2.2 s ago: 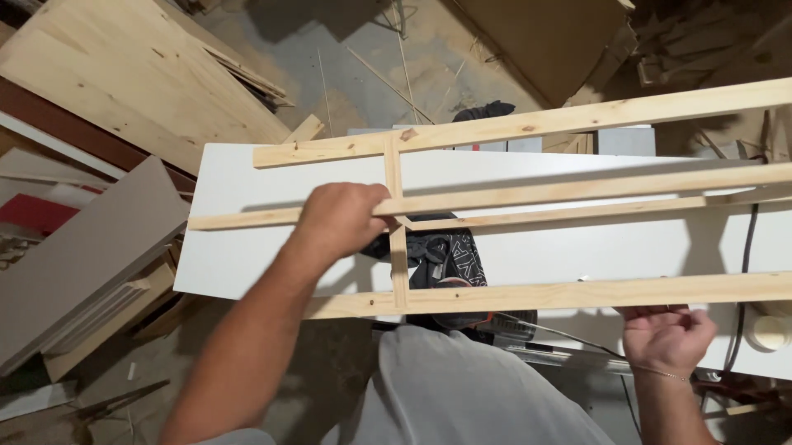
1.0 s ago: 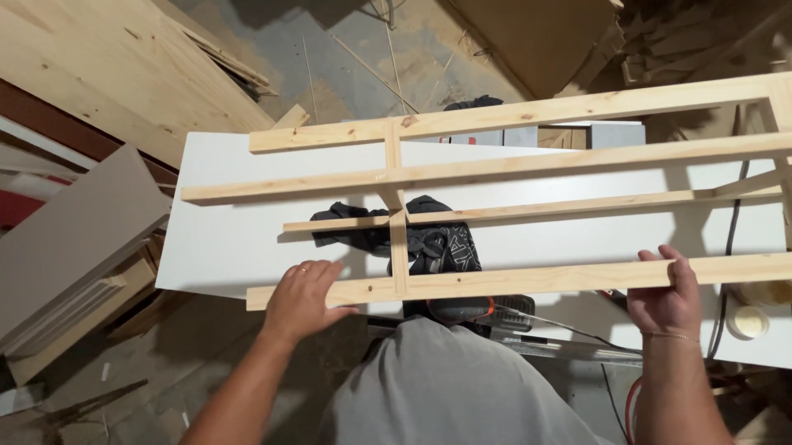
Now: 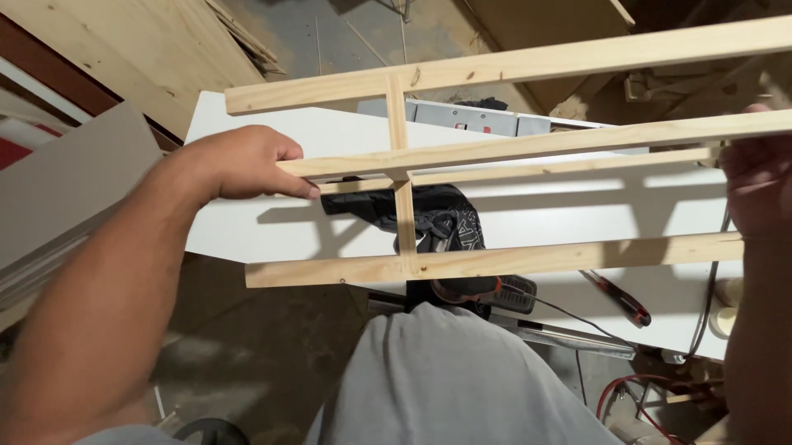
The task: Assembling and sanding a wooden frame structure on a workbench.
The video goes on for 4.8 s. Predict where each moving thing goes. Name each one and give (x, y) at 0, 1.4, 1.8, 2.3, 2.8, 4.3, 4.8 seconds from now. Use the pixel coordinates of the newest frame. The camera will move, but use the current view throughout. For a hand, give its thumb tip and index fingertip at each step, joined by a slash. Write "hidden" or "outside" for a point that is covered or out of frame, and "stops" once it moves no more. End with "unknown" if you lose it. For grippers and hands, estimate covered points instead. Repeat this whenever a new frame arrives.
long pine wood frame: (582, 155) (593, 182) (590, 179) (590, 181) (570, 182) (558, 186) (529, 179)
left hand: (317, 197)/(272, 179) (387, 160)/(348, 141) (394, 161)/(386, 121) (402, 141)/(396, 121) (402, 174)/(400, 154) (398, 194)/(389, 205) (412, 100)/(397, 106)
right hand: outside/(776, 112) (718, 135)/(683, 147) (517, 260)/(525, 240) (504, 276)/(516, 244) (505, 283)/(510, 253) (502, 283)/(510, 253) (505, 291)/(516, 254)

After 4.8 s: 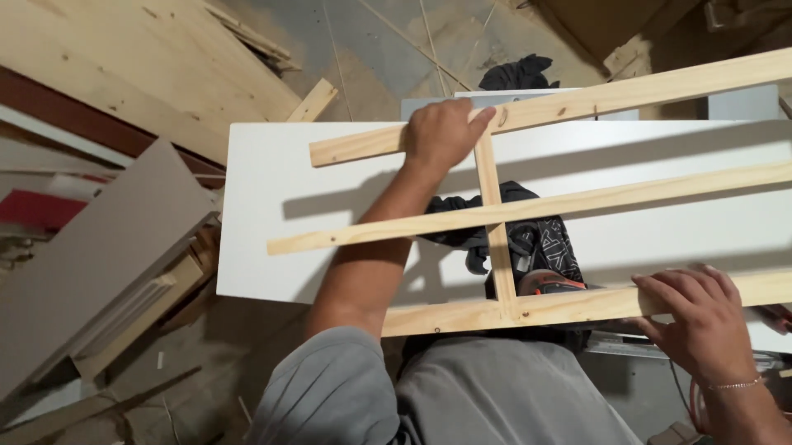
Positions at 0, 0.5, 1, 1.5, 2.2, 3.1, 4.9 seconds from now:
long pine wood frame: (656, 192) (666, 184) (647, 193) (635, 204) (644, 207) (699, 208) hidden
red and black utility knife: (775, 315) (775, 315) (775, 315) (775, 315) (775, 315) (775, 315) outside
left hand: (487, 111)/(464, 116) (286, 136)/(281, 152) (215, 253)/(230, 277) (476, 278)/(492, 275) (515, 284)/(508, 287) (520, 296)/(528, 302) unknown
right hand: (627, 322)/(638, 279) (626, 317)/(635, 276) (638, 313)/(642, 273) (631, 289)/(647, 253) (628, 294)/(645, 260) (631, 301)/(640, 263) outside

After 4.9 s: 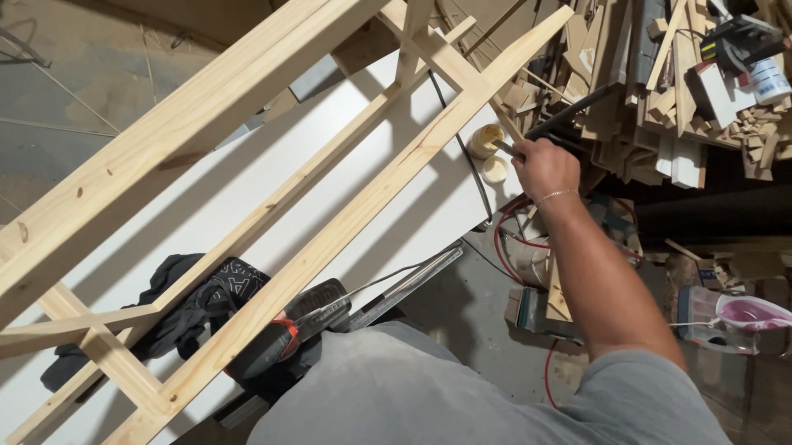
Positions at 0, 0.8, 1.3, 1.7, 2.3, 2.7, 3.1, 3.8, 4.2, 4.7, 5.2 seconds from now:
long pine wood frame: hidden hidden (269, 193) (166, 259) (91, 312) (96, 307) (95, 307) (102, 305) (102, 301) (101, 304) (111, 296)
red and black utility knife: (514, 152) (509, 147) (517, 181) (382, 333) (259, 396) (231, 407) (223, 410) (213, 410) (229, 404) (236, 404) (230, 388)
right hand: (514, 160)/(515, 151) (510, 151)/(509, 142) (496, 178)/(498, 172) (344, 338)/(332, 315) (227, 428)/(194, 407) (201, 438)/(166, 422) (193, 443)/(160, 427) (179, 442)/(146, 428) (200, 430)/(167, 420) (204, 430)/(178, 420) (192, 413)/(169, 405)

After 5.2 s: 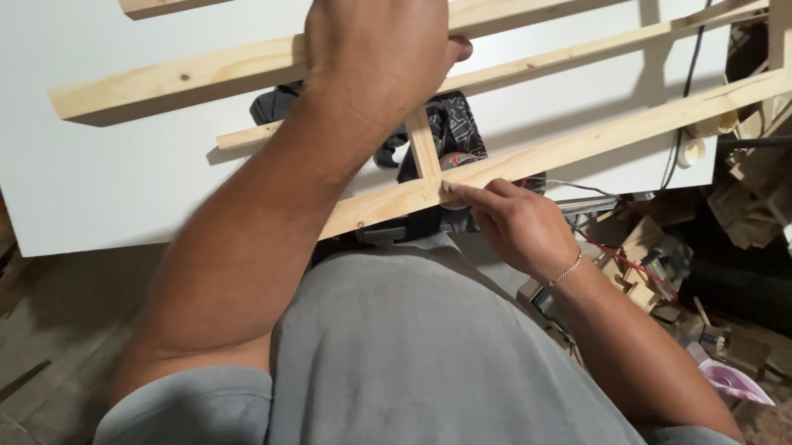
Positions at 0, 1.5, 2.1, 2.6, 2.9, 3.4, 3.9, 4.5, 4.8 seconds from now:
red and black utility knife: (469, 208) (465, 212) (467, 214) (465, 217) (463, 221) (447, 219) (450, 223) (454, 219) (454, 217)
left hand: (466, 49)/(421, 32) (465, 43)/(410, 48) (462, 47)/(419, 47) (464, 50)/(419, 47) (463, 49)/(413, 45) (464, 43)/(418, 40) (464, 46)/(414, 55) (464, 46)/(416, 49) (466, 47)/(410, 55)
right hand: (477, 206)/(454, 189) (479, 212)/(448, 202) (482, 214)/(451, 200) (477, 216)/(446, 200) (474, 226)/(446, 202) (452, 221)/(429, 201) (458, 227)/(437, 213) (464, 224)/(434, 201) (464, 217)/(435, 199)

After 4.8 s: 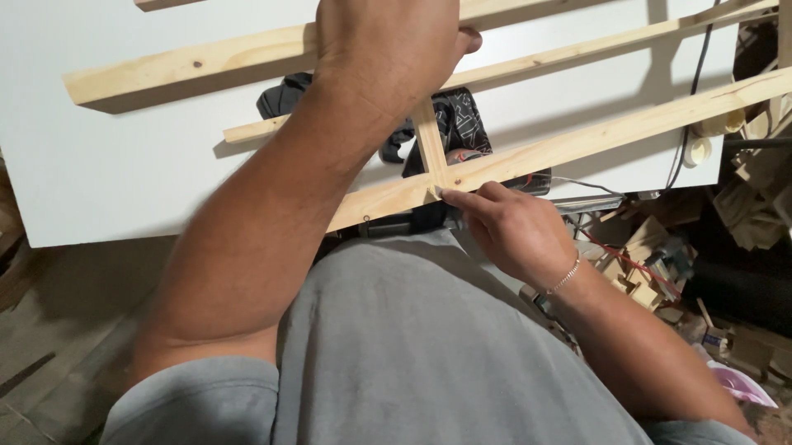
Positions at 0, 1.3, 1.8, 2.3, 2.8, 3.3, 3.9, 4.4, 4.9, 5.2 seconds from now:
long pine wood frame: (594, 47) (599, 50) (600, 49) (595, 45) (592, 49) (595, 51) (625, 59) (592, 54) (533, 59) (567, 55)
red and black utility knife: (462, 211) (467, 221) (472, 208) (463, 213) (463, 221) (453, 215) (534, 265) (635, 242) (670, 149) (654, 138)
left hand: (477, 41)/(421, 48) (477, 39)/(428, 33) (472, 40)/(430, 22) (474, 40)/(430, 22) (476, 38)/(432, 20) (474, 41)/(431, 34) (473, 41)/(413, 16) (411, 43)/(369, 32) (308, 82)/(313, 58) (386, 59)/(350, 44)
right hand: (473, 212)/(444, 193) (479, 224)/(455, 205) (480, 216)/(461, 187) (471, 216)/(445, 190) (473, 227)/(449, 199) (461, 221)/(436, 192) (537, 241)/(528, 219) (650, 213)/(632, 203) (662, 158)/(667, 145) (648, 147)/(658, 127)

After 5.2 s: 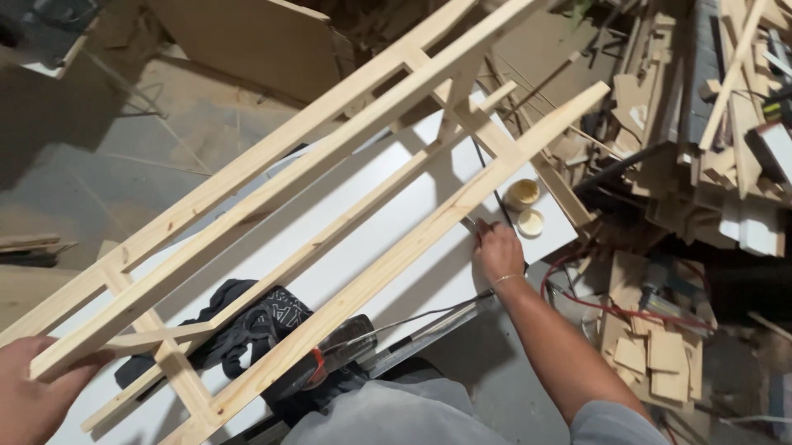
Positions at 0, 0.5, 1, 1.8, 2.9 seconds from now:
long pine wood frame: (334, 229) (307, 227) (317, 226) (334, 223) (331, 226)
left hand: (112, 355)/(81, 359) (52, 355)/(22, 376) outside (165, 245)/(110, 266) (185, 278)/(128, 302)
right hand: (483, 242)/(481, 222) (473, 224)/(474, 204) (449, 236)/(428, 202) (465, 176)/(444, 155) (508, 181)/(516, 137)

